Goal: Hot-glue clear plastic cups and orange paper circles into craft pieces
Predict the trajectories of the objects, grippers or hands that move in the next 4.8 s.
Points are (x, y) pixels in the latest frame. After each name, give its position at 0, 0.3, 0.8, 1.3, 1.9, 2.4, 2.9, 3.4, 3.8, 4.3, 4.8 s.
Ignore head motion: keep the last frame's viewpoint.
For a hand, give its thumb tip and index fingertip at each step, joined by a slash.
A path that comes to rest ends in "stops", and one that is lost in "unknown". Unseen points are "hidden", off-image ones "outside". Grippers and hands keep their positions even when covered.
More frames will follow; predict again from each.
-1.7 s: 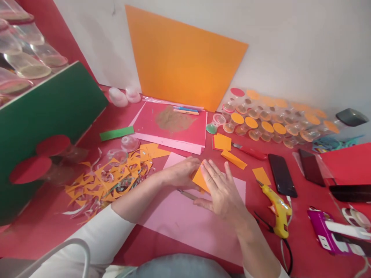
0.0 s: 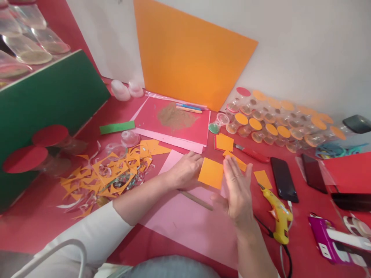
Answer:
left hand: (207, 183)/(203, 171) (208, 189)/(200, 170) (203, 181)/(203, 177) (207, 189)/(202, 169) (203, 182)/(203, 177) (199, 182)/(201, 166) (192, 171)/(200, 166) (205, 176)/(201, 175) (206, 175)/(200, 171) (197, 166)/(197, 164) (131, 144)/(127, 133)
right hand: (210, 192)/(225, 160) (195, 192)/(208, 161) (195, 189)/(205, 161) (204, 194)/(218, 163) (195, 192)/(206, 163) (200, 205)/(217, 164) (196, 195)/(207, 164) (220, 196)/(227, 169) (261, 215)/(251, 197) (194, 204)/(197, 216) (192, 201)/(195, 211)

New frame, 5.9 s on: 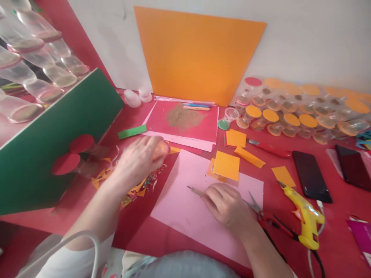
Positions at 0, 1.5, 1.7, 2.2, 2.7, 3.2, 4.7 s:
stack of clear plastic cups: (161, 150) (195, 190) (196, 188) (191, 188) (151, 140) hidden (144, 140)
left hand: (160, 155)/(161, 144) (199, 208)/(204, 186) (199, 206)/(204, 186) (195, 201)/(201, 185) (152, 143)/(150, 138) (150, 143)/(144, 135) (202, 197)/(208, 183)
right hand: (205, 194)/(206, 201) (200, 204)/(200, 205) (199, 202)/(198, 204) (201, 201)/(203, 203) (203, 199)/(202, 203) (200, 197)/(202, 204) (201, 195)/(202, 201)

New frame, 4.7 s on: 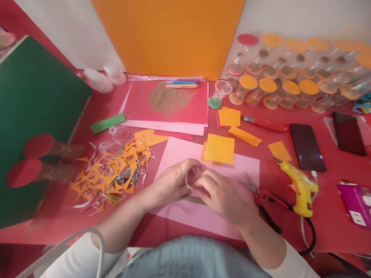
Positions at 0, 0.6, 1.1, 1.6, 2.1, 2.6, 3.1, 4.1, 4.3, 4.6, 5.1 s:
clear plastic cup: (193, 178) (195, 176) (193, 179) (188, 172) (190, 171) (190, 170) (189, 170) (188, 174) (188, 173) (187, 172) (189, 177)
yellow hot glue gun: (306, 186) (306, 186) (306, 186) (306, 186) (301, 180) (340, 217) (237, 200) (235, 195) (235, 197) (235, 198) (238, 195)
left hand: (195, 187)/(200, 171) (192, 185)/(200, 169) (195, 188)/(201, 171) (191, 176)/(195, 164) (193, 174)/(196, 164) (195, 179)/(193, 161) (195, 179)/(194, 161) (202, 187)/(195, 168) (202, 187)/(195, 167) (201, 188)/(195, 168) (202, 189)/(197, 170)
right hand: (192, 186)/(195, 190) (193, 184)/(195, 192) (186, 188)/(194, 193) (284, 190)/(283, 190) (295, 189)/(310, 194) (315, 226)/(310, 222) (223, 215)/(227, 215) (227, 208)/(231, 218) (227, 210)/(231, 219) stops

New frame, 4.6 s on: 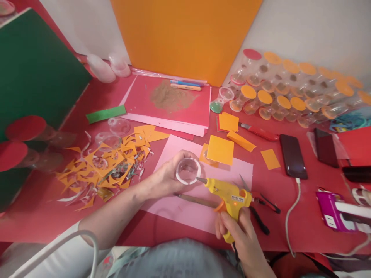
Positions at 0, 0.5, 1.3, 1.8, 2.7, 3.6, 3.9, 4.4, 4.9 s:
right hand: (223, 210)/(228, 221) (223, 210)/(227, 221) (222, 208)/(226, 218) (221, 206)/(228, 220) (216, 210)/(218, 229) (218, 205)/(222, 223) (219, 204)/(223, 222) (215, 207)/(221, 223) (218, 206)/(222, 224)

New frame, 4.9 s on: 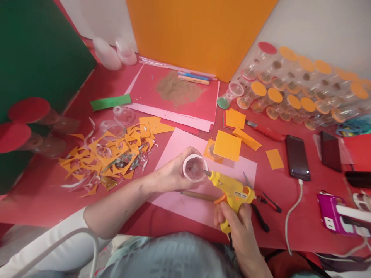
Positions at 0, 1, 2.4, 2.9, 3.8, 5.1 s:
left hand: (209, 182)/(200, 165) (203, 191)/(200, 171) (207, 184)/(201, 164) stops

